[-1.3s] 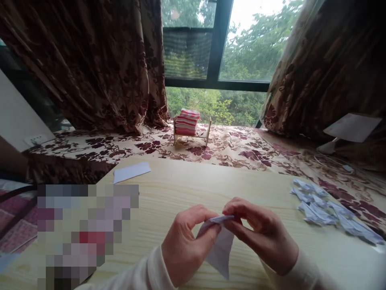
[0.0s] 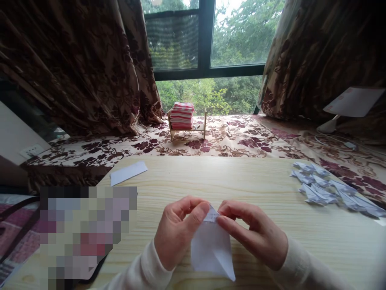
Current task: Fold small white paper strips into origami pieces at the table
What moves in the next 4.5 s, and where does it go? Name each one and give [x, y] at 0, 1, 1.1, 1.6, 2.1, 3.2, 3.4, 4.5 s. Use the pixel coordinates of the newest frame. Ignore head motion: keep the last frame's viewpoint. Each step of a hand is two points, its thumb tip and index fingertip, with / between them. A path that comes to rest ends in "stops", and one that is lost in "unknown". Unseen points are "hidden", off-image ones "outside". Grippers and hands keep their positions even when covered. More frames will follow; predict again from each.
partly folded white origami paper: [212, 242] [218, 217] [217, 213] [220, 222] [212, 191] [213, 195] [210, 196] [202, 217]
left hand: [208, 205]/[212, 214] [203, 203]/[205, 213] [201, 201]/[203, 208] [211, 212]/[208, 226] [204, 203]/[203, 209] [213, 212]/[219, 223] [214, 215]/[220, 227] [204, 253]/[212, 233]
right hand: [216, 216]/[222, 231] [231, 193]/[222, 203] [237, 188]/[224, 189] [222, 203]/[222, 212] [216, 206]/[213, 211] [220, 212]/[214, 216] [216, 215]/[211, 220] [213, 231]/[219, 241]

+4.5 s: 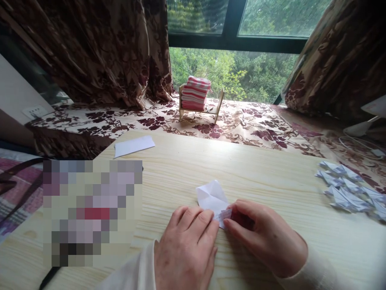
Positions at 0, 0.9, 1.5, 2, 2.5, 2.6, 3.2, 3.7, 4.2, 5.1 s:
partly folded white origami paper: [213, 202] [212, 201] [212, 203] [212, 202] [213, 205] [217, 207] [223, 261] [222, 255] [226, 255] [225, 256]
left hand: [215, 240]/[225, 221] [215, 239]/[225, 223] [216, 239]/[225, 221] [216, 240]/[225, 222] [216, 241]/[227, 227] [217, 239]/[228, 229] [219, 240]/[221, 238] [221, 272]/[221, 239] [229, 278]/[229, 243] [228, 276]/[231, 244]
right hand: [225, 219]/[229, 229] [224, 219]/[227, 225] [226, 212]/[224, 215] [229, 216]/[223, 217] [230, 213]/[223, 205] [232, 213]/[225, 202] [243, 207]/[237, 208] [234, 243]/[229, 229] [234, 237]/[233, 234] [234, 237]/[234, 237]

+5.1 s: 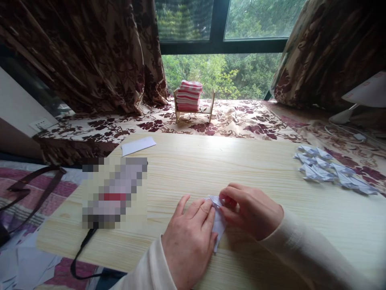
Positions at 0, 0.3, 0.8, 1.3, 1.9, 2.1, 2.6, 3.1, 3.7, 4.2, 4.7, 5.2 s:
partly folded white origami paper: [217, 219] [217, 218] [216, 216] [218, 212] [216, 219] [219, 221] [221, 221] [222, 222] [226, 224] [225, 223] [226, 222] [221, 219]
left hand: [218, 229]/[220, 209] [218, 228]/[220, 208] [218, 228]/[223, 215] [222, 228]/[224, 210] [206, 207]/[213, 200] [210, 212]/[218, 204] [209, 214]/[219, 208] [212, 213]/[220, 209] [225, 236]/[226, 212] [235, 242]/[227, 213] [236, 241]/[228, 213] [235, 238]/[227, 212]
right hand: [224, 206]/[224, 207] [227, 204]/[223, 204] [226, 204]/[229, 212] [233, 204]/[227, 205] [241, 217]/[225, 211] [240, 216]/[226, 210] [243, 215]/[223, 207] [240, 217]/[224, 207] [237, 218]/[223, 207] [240, 221]/[227, 212] [245, 204]/[231, 195] [226, 202]/[222, 206]

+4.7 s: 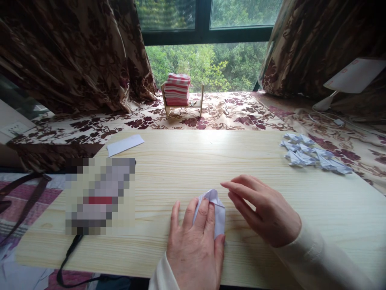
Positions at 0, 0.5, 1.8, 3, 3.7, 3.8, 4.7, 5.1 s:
partly folded white origami paper: [214, 214] [209, 212] [212, 212] [215, 214] [215, 216] [215, 216] [210, 219] [203, 185]
left hand: [224, 232]/[216, 205] [223, 229]/[215, 205] [222, 230]/[215, 205] [225, 233]/[217, 205] [219, 226]/[217, 203] [219, 226]/[217, 203] [191, 185]/[196, 180] [193, 158]/[200, 161]
right hand: [231, 195]/[218, 187] [214, 195]/[210, 199] [216, 201]/[212, 205] [221, 208]/[210, 202] [221, 208]/[213, 199] [223, 211]/[214, 202] [213, 195]/[211, 195] [213, 167]/[213, 167]

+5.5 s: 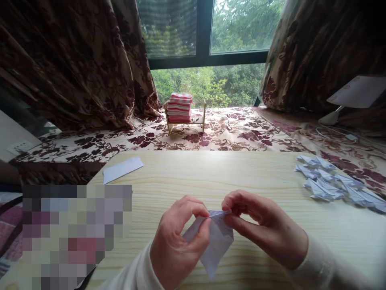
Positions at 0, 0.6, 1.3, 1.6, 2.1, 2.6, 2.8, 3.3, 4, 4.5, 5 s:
partly folded white origami paper: [213, 239] [213, 242] [210, 245] [220, 240] [222, 246] [223, 232] [220, 239] [219, 240] [219, 237] [222, 235] [223, 240]
left hand: [205, 218]/[213, 222] [209, 222]/[216, 231] [208, 222]/[211, 215] [210, 224]/[220, 220] [212, 221]/[214, 236] [212, 216]/[218, 224] [210, 212]/[218, 216] [207, 209]/[215, 213] [207, 208]/[217, 211] [212, 215]/[218, 216] [212, 217]/[221, 220]
right hand: [226, 216]/[225, 218] [223, 220]/[224, 226] [222, 220]/[225, 228] [227, 216]/[226, 220] [222, 215]/[223, 227] [223, 210]/[225, 225] [220, 216]/[222, 227] [224, 222]/[224, 220] [224, 219]/[225, 226] [224, 215]/[224, 222] [217, 217]/[222, 226]

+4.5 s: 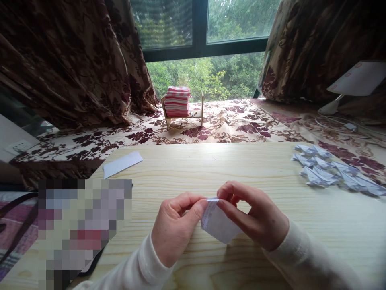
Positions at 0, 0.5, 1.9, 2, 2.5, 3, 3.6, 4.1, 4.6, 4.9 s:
partly folded white origami paper: [219, 220] [219, 224] [216, 222] [216, 223] [216, 218] [220, 225] [227, 217] [224, 240] [213, 182] [211, 183]
left hand: [209, 202]/[215, 203] [209, 204]/[218, 207] [205, 204]/[203, 214] [205, 205]/[203, 214] [208, 209]/[208, 214] [211, 207]/[212, 213] [211, 208]/[210, 223] [210, 210]/[205, 225] [210, 201]/[206, 212] [212, 203]/[211, 214]
right hand: [220, 202]/[221, 208] [214, 204]/[218, 212] [219, 202]/[216, 211] [218, 201]/[216, 211] [220, 199]/[217, 208] [213, 204]/[217, 214] [221, 192]/[223, 205] [215, 203]/[222, 221] [215, 195]/[222, 208] [214, 198]/[219, 215]

